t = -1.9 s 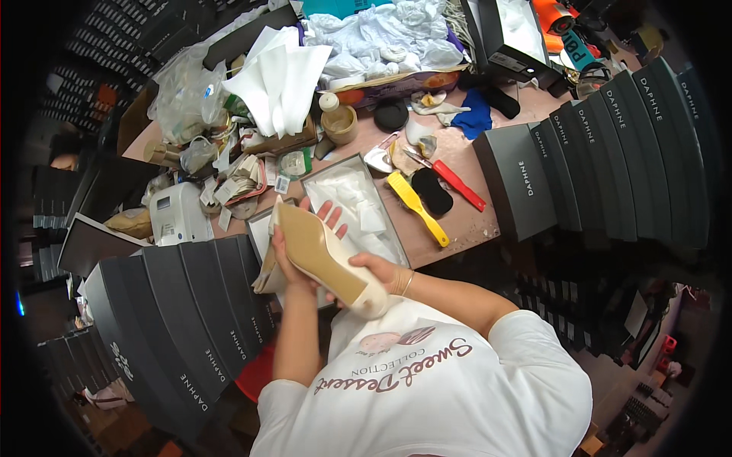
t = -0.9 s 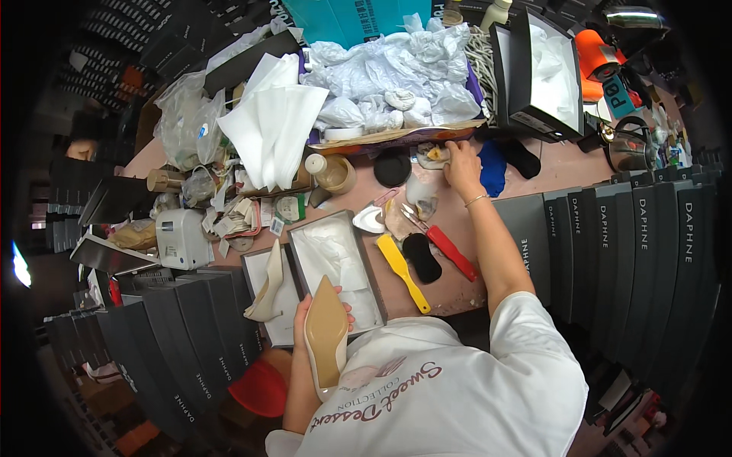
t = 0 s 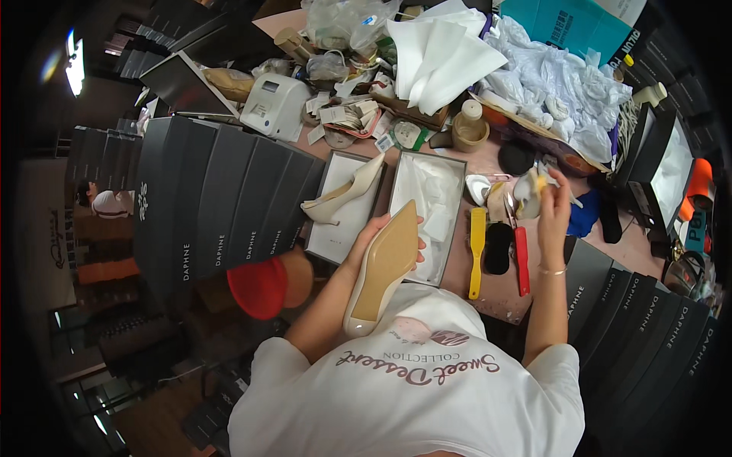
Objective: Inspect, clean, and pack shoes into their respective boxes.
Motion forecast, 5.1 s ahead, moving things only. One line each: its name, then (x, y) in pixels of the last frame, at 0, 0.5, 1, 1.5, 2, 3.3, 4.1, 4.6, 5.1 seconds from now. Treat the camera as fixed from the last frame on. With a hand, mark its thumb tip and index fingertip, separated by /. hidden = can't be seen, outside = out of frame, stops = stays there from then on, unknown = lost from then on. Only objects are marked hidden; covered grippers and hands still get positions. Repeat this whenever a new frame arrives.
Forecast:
cream high-heeled shoe: (383, 268) (382, 244) (373, 241) (373, 228) (385, 200) (381, 219) (386, 240) (405, 238) (407, 242)
small yellow-stained cleaning cloth: (533, 186) (404, 235) (383, 237) (462, 196) (484, 108) (483, 109) (399, 225) (394, 153) (390, 159)
left hand: (387, 215)/(420, 221) (373, 186)/(413, 187) (362, 191)/(402, 189) (358, 180)/(400, 174) (357, 153)/(393, 144) (351, 172)/(390, 165) (368, 184)/(414, 184) (383, 182)/(425, 183) (388, 176)/(428, 177)
right hand: (546, 189)/(545, 175) (409, 248)/(416, 240) (386, 248)/(396, 248) (473, 190)/(466, 184) (487, 125)/(488, 110) (494, 114)/(494, 105) (404, 248)/(411, 245) (402, 181)/(407, 174) (409, 187)/(410, 178)

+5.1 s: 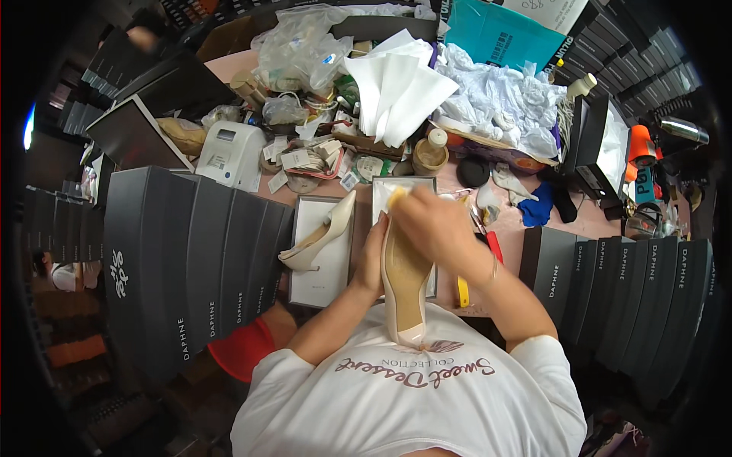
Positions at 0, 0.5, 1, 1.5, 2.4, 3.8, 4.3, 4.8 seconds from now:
cream high-heeled shoe: (406, 272) (393, 261) (392, 260) (384, 271) (382, 271) (382, 262) (404, 256) (419, 235)
cream high-heeled shoe: (320, 236) (320, 236) (320, 236) (320, 236) (320, 236) (320, 236) (323, 224) (359, 260)
small yellow-stained cleaning cloth: (397, 198) (449, 209) (431, 245) (413, 271) (413, 261) (422, 304) (434, 303) (427, 265)
left hand: (378, 214)/(410, 209) (363, 209)/(400, 203) (362, 210)/(396, 201) (348, 227)/(385, 215) (348, 226)/(383, 216) (352, 215)/(385, 203) (329, 246)/(316, 212) (364, 295)/(362, 254)
right hand: (406, 221)/(407, 212) (452, 202)/(450, 206) (436, 259)/(441, 247) (410, 286)/(417, 282) (413, 275)/(417, 268) (424, 296)/(418, 297) (437, 295)/(431, 295) (422, 258)/(422, 262)

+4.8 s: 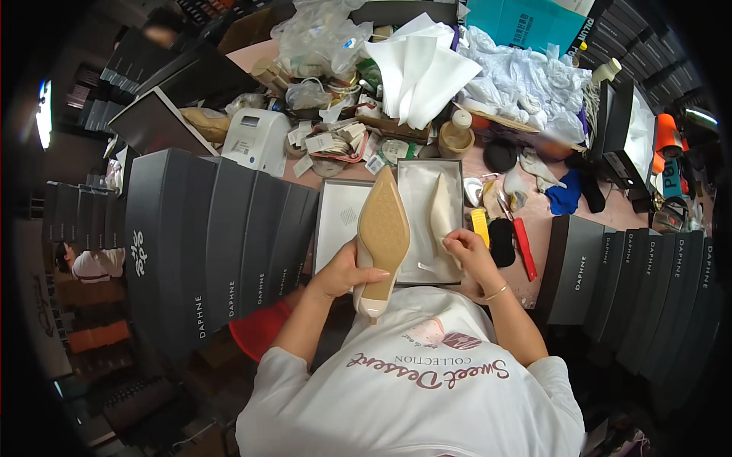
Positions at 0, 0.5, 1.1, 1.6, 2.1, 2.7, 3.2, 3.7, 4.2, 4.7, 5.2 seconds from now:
cream high-heeled shoe: (444, 217) (438, 245) stops
cream high-heeled shoe: (381, 240) (412, 262) (407, 270) (406, 261) (411, 260) (411, 257) (403, 248) (408, 213) (410, 223) (409, 231) (401, 237)
small yellow-stained cleaning cloth: (451, 248) (410, 253) (419, 218) (412, 256) (446, 203) (467, 236) (461, 234) (464, 113) (486, 121) (524, 173) (487, 115)
clear plastic bottle with white cap: (457, 129) (457, 129) (457, 129) (457, 129) (457, 129) (457, 129) (457, 129) (457, 128) (464, 130) (496, 136) (463, 129)
left hand: (385, 276)/(384, 234) (417, 306)/(416, 254) (409, 305)/(411, 264) (404, 304)/(406, 266) (406, 294)/(407, 253) (407, 294)/(408, 251) (404, 269)/(402, 236) (407, 227)/(419, 208) (374, 204)/(427, 212) (374, 199)/(421, 208) (369, 204)/(414, 212)
right hand: (446, 241)/(446, 245) (418, 267)/(423, 260) (426, 238)/(432, 233) (428, 287)/(433, 282) (464, 186)/(459, 192) (479, 224)/(472, 224) (470, 221)/(463, 219) (466, 126)/(464, 108) (479, 126)/(486, 105) (534, 159)/(535, 155) (483, 116)/(482, 103)

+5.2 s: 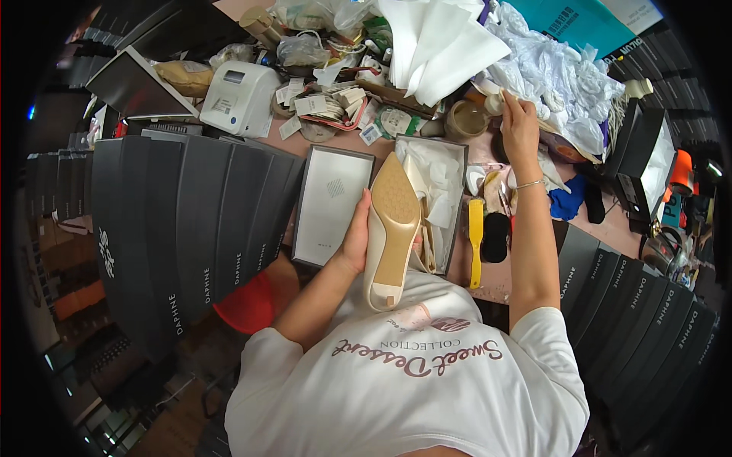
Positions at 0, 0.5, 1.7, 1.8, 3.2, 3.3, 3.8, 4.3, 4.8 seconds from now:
cream high-heeled shoe: (424, 228) (424, 228) (424, 228) (424, 228) (509, 221) (545, 248) (549, 237) (536, 259) (536, 259)
cream high-heeled shoe: (392, 228) (407, 259) (404, 265) (404, 265) (325, 180) stops
small yellow-stained cleaning cloth: (503, 102) (428, 205) (434, 187) (433, 196) (487, 190) stops
white fabric shoe bag: (436, 183) (436, 183) (436, 183) (436, 183) (436, 183) (436, 183) (431, 241) (394, 324) (397, 341)
left hand: (360, 188)/(409, 201) (392, 226)/(431, 241) (378, 225)/(428, 243) (377, 222)/(427, 239) (389, 194)/(387, 168) (420, 183)/(418, 156) (367, 175)/(377, 175) (321, 262)/(317, 257) (371, 312)/(377, 301)
right hand: (502, 106)/(503, 91) (431, 235)/(439, 230) (437, 278)/(442, 271) (433, 283)/(439, 277) (478, 279)/(485, 272) (510, 290)/(518, 284) (522, 269)/(534, 266) (443, 306)/(444, 290) (418, 329)/(426, 326)

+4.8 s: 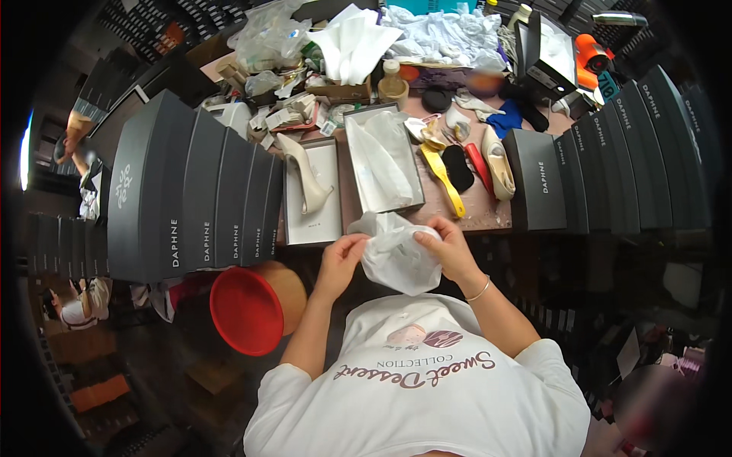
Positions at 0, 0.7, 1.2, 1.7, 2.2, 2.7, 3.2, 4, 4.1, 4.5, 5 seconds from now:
cream high-heeled shoe: (498, 163) (497, 160) (460, 305) (456, 328) (496, 231) (501, 166) stops
cream high-heeled shoe: (304, 174) (304, 174) (304, 174) (304, 174) (304, 174) (304, 174) (304, 174) (304, 174) (304, 174) (309, 168) (325, 196)
white fabric shoe bag: (397, 252) (419, 270) (418, 299) (415, 327) (491, 232) (501, 166) (508, 171) stops
white fabric shoe bag: (382, 158) (382, 158) (382, 158) (382, 158) (382, 158) (380, 165) (392, 207) (343, 280) (323, 273) (311, 268) (371, 262)
left hand: (365, 242)/(368, 234) (391, 260)/(390, 251) (416, 282)/(415, 274) (435, 329)/(434, 317) (508, 310)/(519, 302) (371, 126)/(362, 117) (367, 192)/(370, 196) (312, 276)/(312, 271) (290, 283)/(290, 277) (286, 276)/(282, 263) (345, 234)/(350, 217)
right hand: (414, 236)/(421, 235) (494, 189)/(502, 176) (491, 306)/(470, 303) (490, 330)/(463, 327) (481, 259)/(475, 237) (499, 215)/(496, 196) (398, 163)/(399, 175) (306, 241)/(307, 248) (309, 199)/(316, 186) (330, 187)/(327, 165) (373, 217)/(355, 181)

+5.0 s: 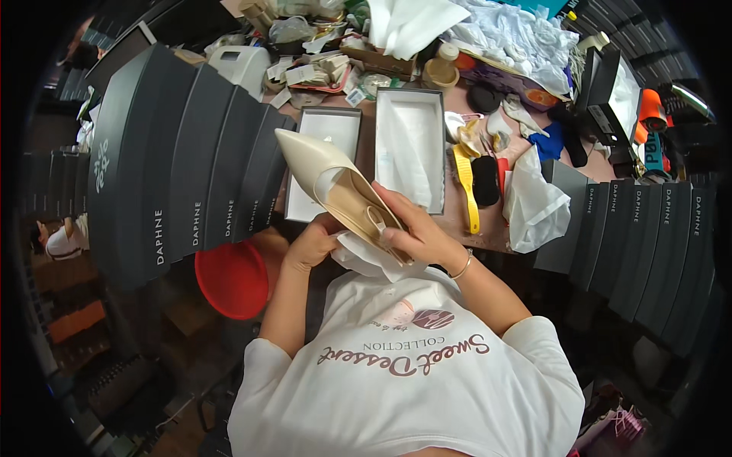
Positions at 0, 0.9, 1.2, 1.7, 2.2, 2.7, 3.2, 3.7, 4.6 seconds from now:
cream high-heeled shoe: (341, 192) (450, 205) (439, 191) (467, 164) (445, 173) (412, 157) (377, 142) (341, 129) (478, 157)
white fabric shoe bag: (372, 257) (415, 144) (407, 147) (461, 165) (435, 174) (448, 172) (439, 170) (340, 133) (474, 161)
white box liner sheet: (408, 149) (408, 149) (408, 149) (408, 149) (408, 149) (408, 149) (408, 149) (408, 149) (344, 160)
left hand: (354, 235)/(362, 214) (386, 155)/(404, 135) (384, 143)/(391, 126) (426, 230)/(458, 221) (388, 167)/(360, 128) (417, 224)/(428, 225) (412, 268)/(406, 258) (357, 191)/(335, 164) (309, 186)/(323, 172)
right hand: (389, 232)/(379, 184) (484, 238)/(441, 205) (489, 209)/(443, 200) (461, 194)/(450, 168) (429, 241)/(434, 200) unknown

